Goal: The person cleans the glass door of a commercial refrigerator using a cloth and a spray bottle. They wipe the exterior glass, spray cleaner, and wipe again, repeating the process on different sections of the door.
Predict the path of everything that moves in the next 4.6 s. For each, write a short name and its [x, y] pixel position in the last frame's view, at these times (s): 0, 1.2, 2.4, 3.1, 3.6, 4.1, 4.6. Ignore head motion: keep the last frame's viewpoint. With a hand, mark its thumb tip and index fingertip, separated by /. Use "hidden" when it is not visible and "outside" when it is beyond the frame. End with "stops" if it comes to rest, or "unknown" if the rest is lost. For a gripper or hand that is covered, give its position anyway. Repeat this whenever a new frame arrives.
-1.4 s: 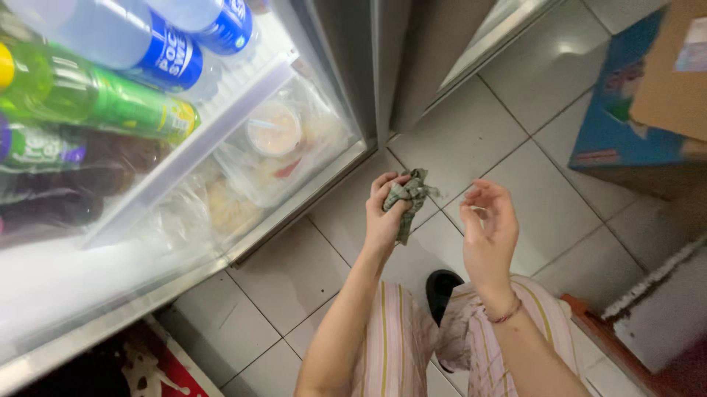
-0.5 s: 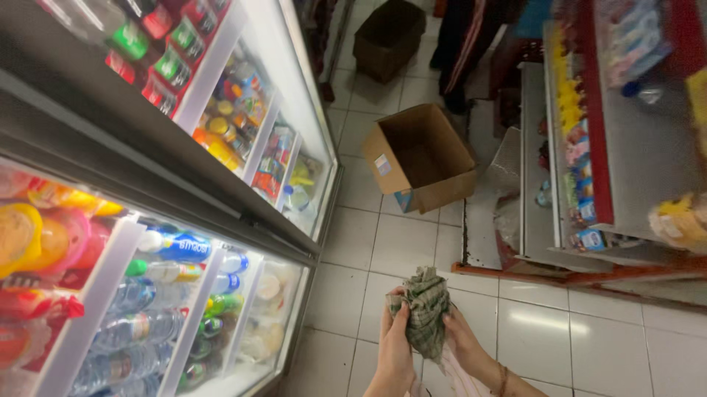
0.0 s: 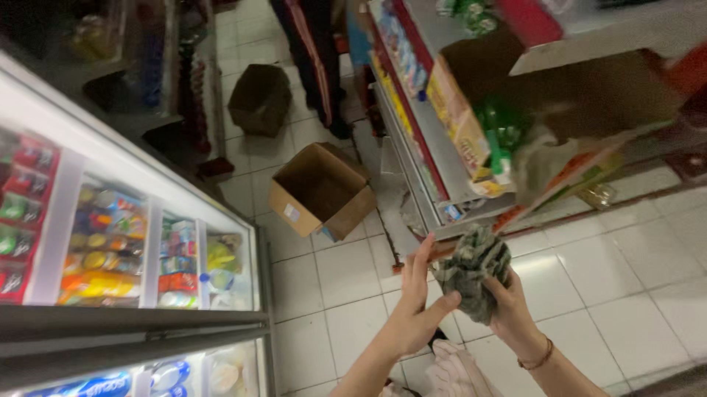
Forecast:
green checkered rag: [475, 270] [536, 163] [506, 142] hidden hidden hidden hidden
green spray bottle: [500, 135] [508, 158] [463, 214] outside outside outside outside
left hand: [455, 293]/[432, 237] [424, 204]/[439, 226] [423, 206]/[407, 235] outside/[27, 363] outside outside outside
right hand: [486, 274]/[480, 256] [541, 183]/[548, 176] [450, 257]/[450, 191] outside/[173, 336] outside outside outside

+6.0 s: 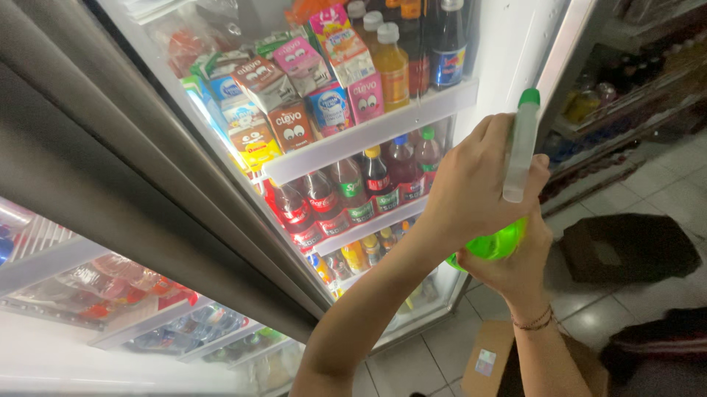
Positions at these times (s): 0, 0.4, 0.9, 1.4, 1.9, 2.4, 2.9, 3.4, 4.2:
green spray bottle: [499, 218] [450, 273] [349, 322] [397, 317] [367, 310] [354, 324] [357, 332] [365, 334] outside
left hand: [541, 160]/[517, 127] [465, 225]/[445, 196] [349, 292]/[340, 268] [408, 285]/[398, 281] [372, 290]/[369, 287] [360, 300]/[361, 304] [364, 305]/[365, 314] [371, 312]/[372, 316] outside
right hand: [450, 243]/[504, 179] [419, 302]/[462, 226] [351, 368]/[357, 301] [393, 356]/[406, 312] [367, 350]/[378, 313] [354, 357]/[367, 324] [357, 363]/[373, 332] [365, 373]/[381, 339] outside

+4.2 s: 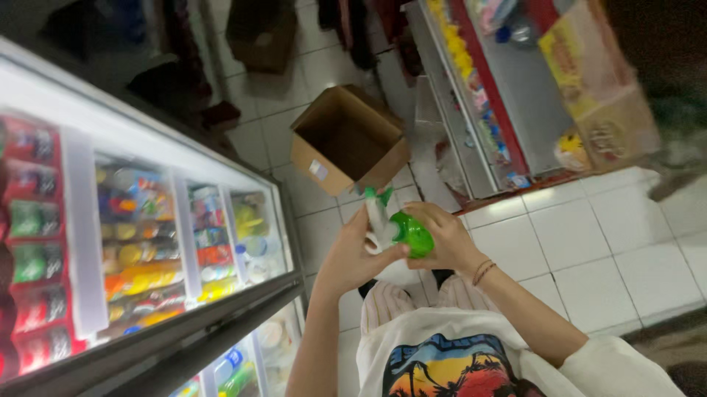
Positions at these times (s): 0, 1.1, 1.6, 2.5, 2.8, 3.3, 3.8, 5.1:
green spray bottle: [403, 233] outside outside outside outside outside outside hidden
olive-brown wiping cloth: hidden [683, 173] [700, 172] outside outside outside outside outside
left hand: [404, 244]/[384, 202] [607, 157]/[607, 136] [676, 131]/[659, 120] [669, 152]/[659, 149] [663, 157]/[653, 161] [671, 172]/[651, 173] [648, 230]/[649, 244] outside
right hand: [408, 257]/[407, 211] [682, 200]/[687, 183] [706, 195]/[705, 179] outside outside outside outside outside/[114, 355]

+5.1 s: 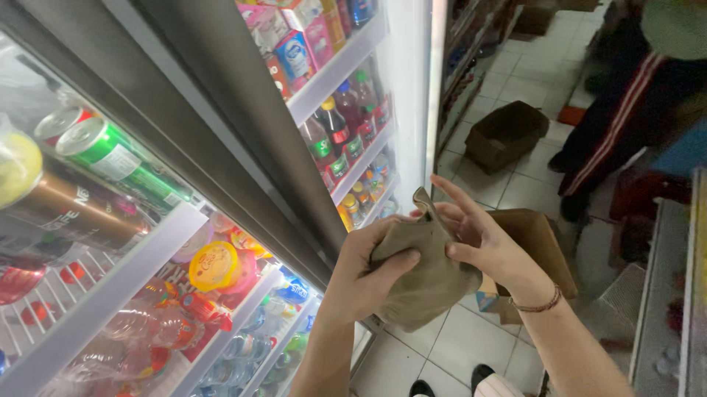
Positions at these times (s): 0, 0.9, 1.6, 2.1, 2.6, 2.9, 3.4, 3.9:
olive-brown wiping cloth: [422, 270] [431, 98] [380, 43] [362, 40] [346, 9] outside outside outside
left hand: [414, 256]/[420, 228] [395, 109]/[351, 48] [331, 92]/[314, 82] [315, 72]/[307, 45] [357, 44]/outside outside unknown
right hand: [452, 251]/[431, 189] [392, 86]/[365, 66] outside outside [356, 52]/[337, 5] outside unknown

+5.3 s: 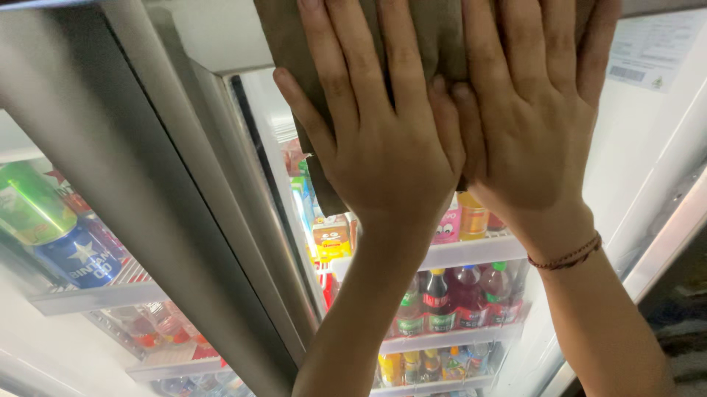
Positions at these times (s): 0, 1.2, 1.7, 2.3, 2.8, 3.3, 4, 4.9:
olive-brown wiping cloth: [436, 72] outside [542, 305] [503, 267] [485, 365] [386, 285] outside outside
left hand: [428, 73]/outside outside [542, 325]/[538, 291] [497, 293]/[487, 266] [482, 384]/[475, 353] unknown
right hand: [452, 75]/outside outside [537, 325]/[536, 295] [503, 291]/[515, 248] outside/[485, 363] [385, 310]/[402, 271] outside outside

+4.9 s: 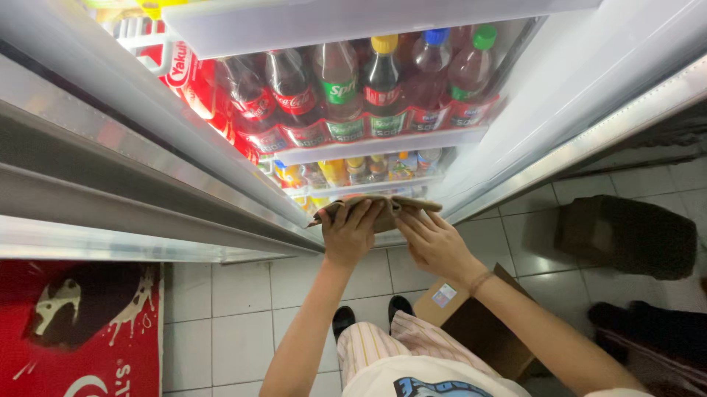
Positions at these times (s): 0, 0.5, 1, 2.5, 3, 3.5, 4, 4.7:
olive-brown wiping cloth: [378, 211] [436, 146] [405, 211] [421, 209] [420, 186] [415, 175] [396, 171] [381, 207]
left hand: [370, 216]/[381, 199] [475, 179]/[496, 134] [419, 229]/[444, 214] [432, 224]/[440, 211] [433, 197]/[451, 185] [420, 188]/[436, 175] [423, 184]/[423, 166] [389, 216]/[395, 205]
right hand: [413, 240]/[404, 217] [556, 215]/[603, 192] [540, 244]/[547, 231] [550, 277]/[540, 253] [516, 265]/[500, 249] [492, 260]/[483, 246] [513, 209]/[528, 189] [508, 207]/[524, 193]

